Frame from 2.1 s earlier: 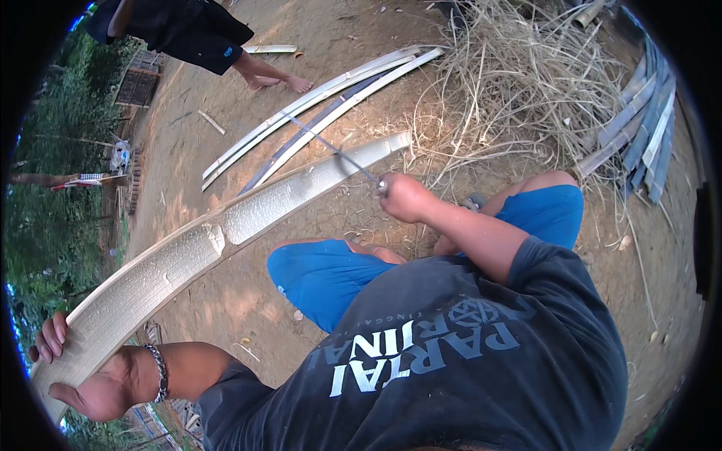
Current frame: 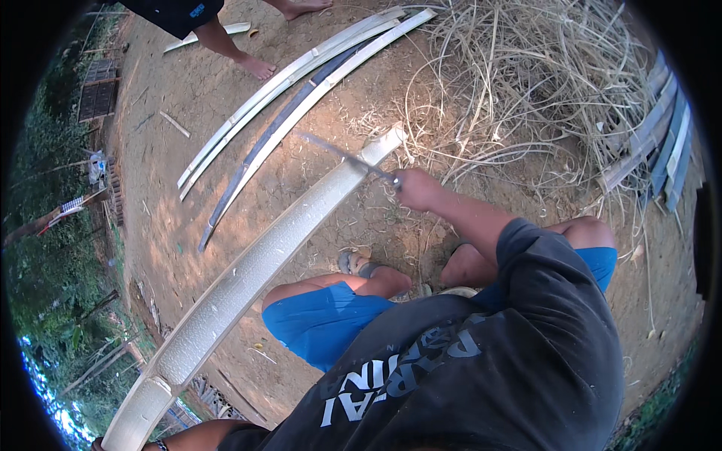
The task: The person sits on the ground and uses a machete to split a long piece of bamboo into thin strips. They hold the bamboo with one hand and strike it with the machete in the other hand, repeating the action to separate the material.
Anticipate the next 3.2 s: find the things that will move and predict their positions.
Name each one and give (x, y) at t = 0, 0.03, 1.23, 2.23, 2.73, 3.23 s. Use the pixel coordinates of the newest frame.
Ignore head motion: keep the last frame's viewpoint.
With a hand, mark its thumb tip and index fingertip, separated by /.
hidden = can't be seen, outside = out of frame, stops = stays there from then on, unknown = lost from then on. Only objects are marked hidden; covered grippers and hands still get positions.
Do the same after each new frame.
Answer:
long split bamboo piece: (214, 316) (215, 315) (212, 302) (202, 329) (190, 324) (187, 320)
machete: (355, 160) (381, 148) (416, 140) (411, 149) (419, 164) (424, 269)
right hand: (402, 194)/(398, 187) (413, 184)/(410, 178) (436, 171)/(440, 170) (436, 180)/(441, 179) (438, 206)/(430, 177) (398, 242)/(384, 190)

